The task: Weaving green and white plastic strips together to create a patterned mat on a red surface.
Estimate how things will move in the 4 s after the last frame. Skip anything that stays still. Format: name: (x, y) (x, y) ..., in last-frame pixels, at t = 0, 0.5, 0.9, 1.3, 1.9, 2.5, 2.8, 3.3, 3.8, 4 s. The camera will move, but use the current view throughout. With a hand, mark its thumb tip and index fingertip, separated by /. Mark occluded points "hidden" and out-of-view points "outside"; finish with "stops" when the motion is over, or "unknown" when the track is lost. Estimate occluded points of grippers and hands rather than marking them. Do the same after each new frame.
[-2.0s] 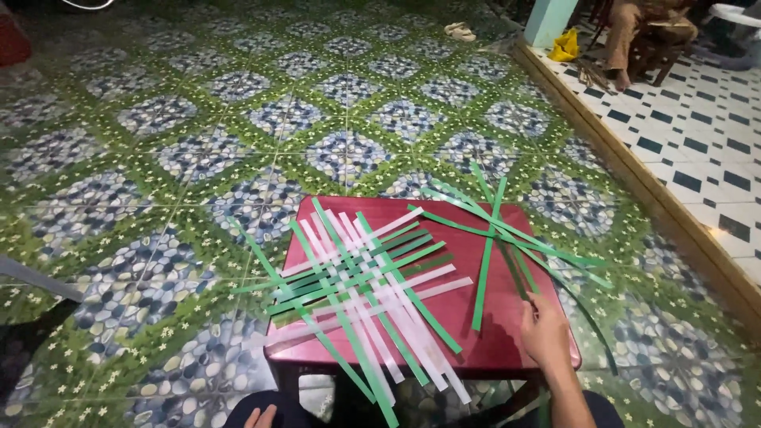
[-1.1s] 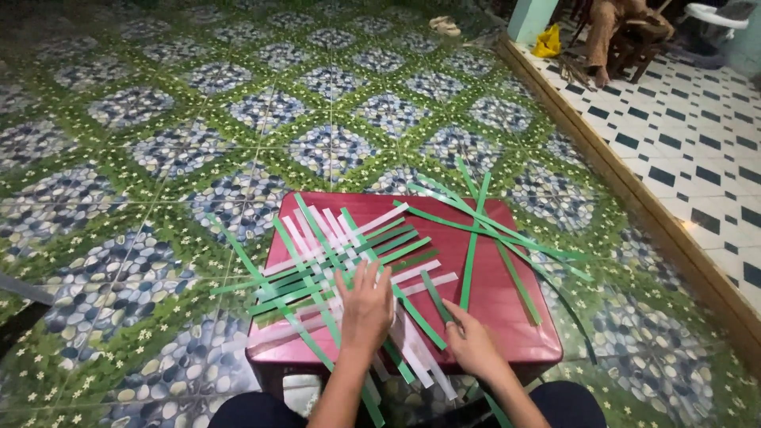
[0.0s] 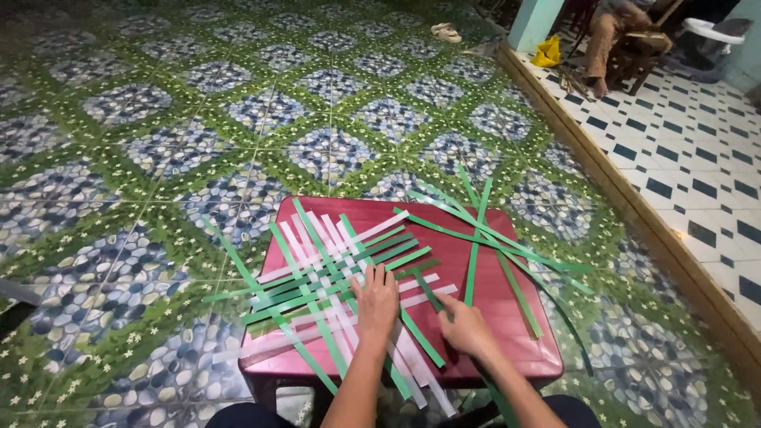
dark green plastic strip: (452, 331) (485, 338) (476, 359) (463, 364) (454, 370) (443, 371) (438, 366) stops
left hand: (391, 283)/(389, 279) (403, 289)/(413, 273) (414, 302)/(406, 297) (412, 307)/(404, 295) (406, 309)/(400, 292) stops
right hand: (444, 314)/(435, 295) (481, 338)/(480, 311) (471, 352)/(466, 327) (453, 349)/(445, 323) (429, 334)/(423, 314) (432, 288)/(434, 273) (418, 281)/(436, 262) (429, 265)/(434, 252) (426, 261)/(428, 246) (422, 262)/(424, 248)

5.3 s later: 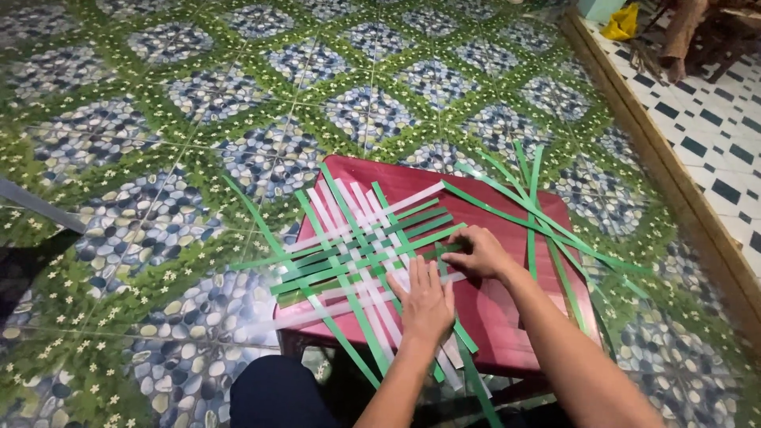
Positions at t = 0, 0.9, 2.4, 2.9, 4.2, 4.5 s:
dark green plastic strip: (459, 339) (472, 330) (464, 317) stops
right hand: (444, 260)/(447, 243) (427, 248)/(433, 249) (418, 229)/(422, 234) (415, 235)/(420, 228) stops

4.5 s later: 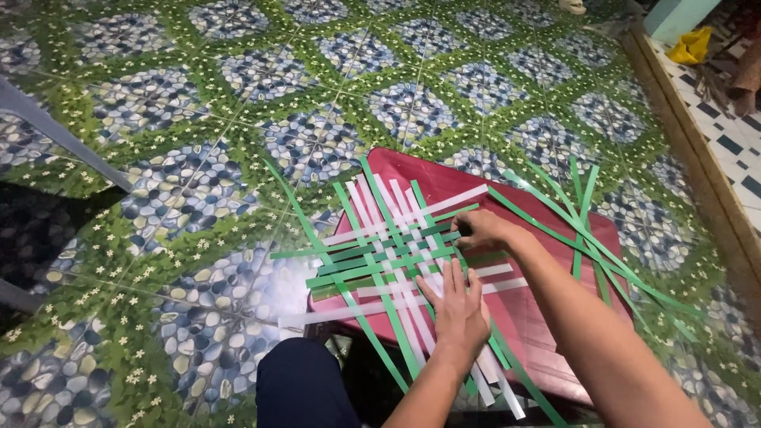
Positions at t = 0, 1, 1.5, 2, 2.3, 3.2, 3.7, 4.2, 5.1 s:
dark green plastic strip: (493, 328) (493, 326) (495, 327) (494, 319) (497, 319) (501, 316) (504, 308) (503, 296) (500, 289)
left hand: (482, 302)/(472, 271) (482, 299)/(472, 271) (479, 300)/(473, 273) (480, 301)/(472, 278) (479, 302)/(470, 289) (482, 302)/(473, 269) (486, 299)/(473, 268) (490, 289)/(468, 262) (472, 261)/(459, 242)
right hand: (457, 245)/(456, 233) (465, 248)/(457, 235) (457, 238)/(456, 226) (459, 233)/(458, 222) (459, 238)/(450, 229) (453, 229)/(445, 227) (445, 228)/(438, 218) (445, 224)/(443, 212) (447, 222)/(449, 215)

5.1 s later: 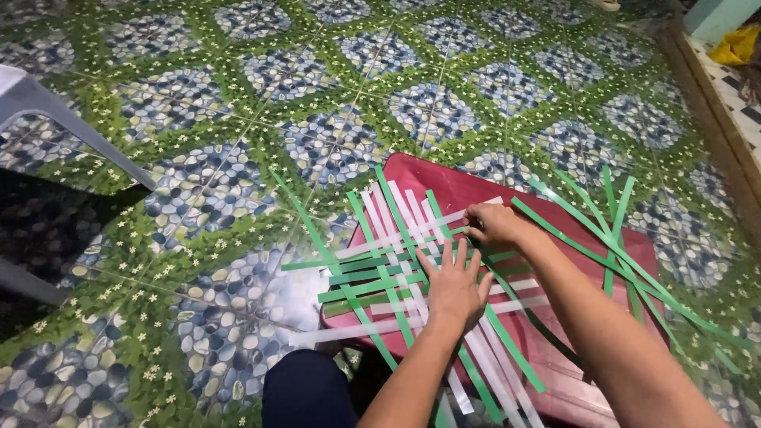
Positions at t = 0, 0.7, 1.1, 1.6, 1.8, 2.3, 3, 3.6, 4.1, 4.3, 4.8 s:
dark green plastic strip: (521, 306) (514, 297) (509, 296) (499, 280) (493, 279) (483, 278) (518, 274) (504, 277) (486, 277) (483, 278) (480, 283)
left hand: (491, 276)/(478, 254) (480, 253)/(464, 223) (458, 244)/(450, 219) (449, 248)/(446, 222) (449, 251)/(445, 223) (444, 250)/(439, 223) (437, 251)/(426, 223) stops
right hand: (465, 232)/(468, 224) (469, 234)/(464, 219) (466, 230)/(465, 218) (451, 213)/(448, 210) (444, 208)/(443, 202) (437, 202)/(437, 197) (526, 283)/(524, 273) (502, 287)/(506, 275) (491, 295)/(490, 278) (490, 296)/(489, 278) (482, 297)/(480, 277)

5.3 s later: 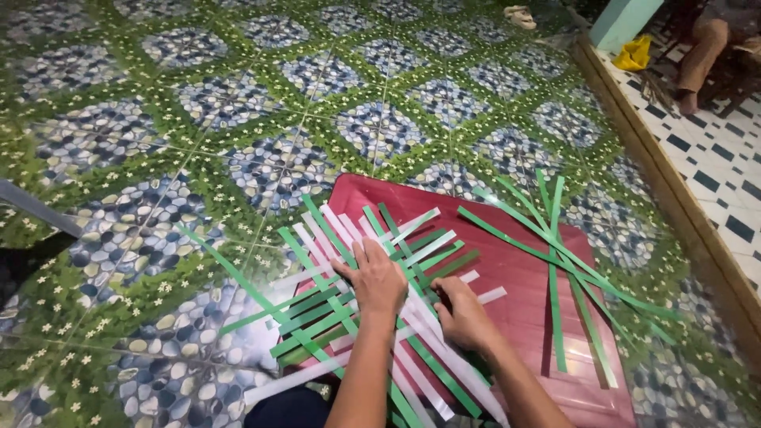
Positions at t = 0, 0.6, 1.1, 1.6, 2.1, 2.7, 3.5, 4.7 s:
dark green plastic strip: (429, 292) (429, 283) (430, 282) (430, 280) (433, 277) (437, 278) stops
right hand: (434, 303)/(430, 281) (431, 298)/(435, 281) (416, 309)/(430, 275) (426, 308)/(430, 274) (434, 311)/(433, 281) (465, 306)/(459, 279) (462, 341)/(463, 309) (465, 320)/(457, 306)

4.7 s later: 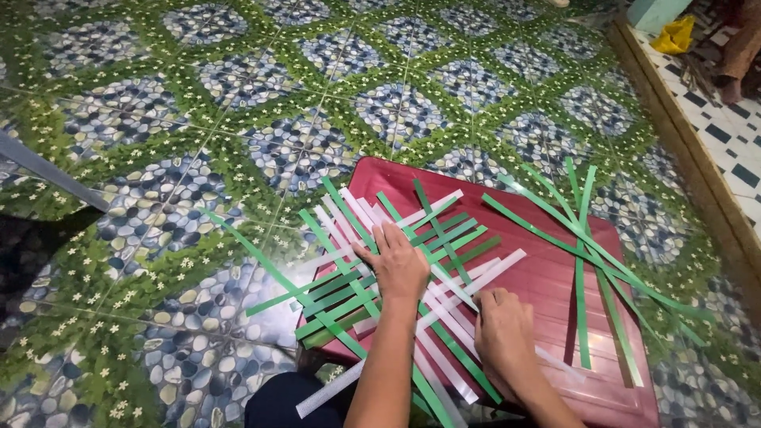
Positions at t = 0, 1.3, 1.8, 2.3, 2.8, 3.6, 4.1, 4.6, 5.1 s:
right hand: (486, 315)/(478, 300) (459, 333)/(468, 315) (459, 333)/(462, 322) (485, 327)/(481, 309) (477, 333)/(473, 315) (433, 272)/(441, 262) (432, 260)/(435, 253) (426, 249)/(427, 247) (448, 250)/(449, 239)

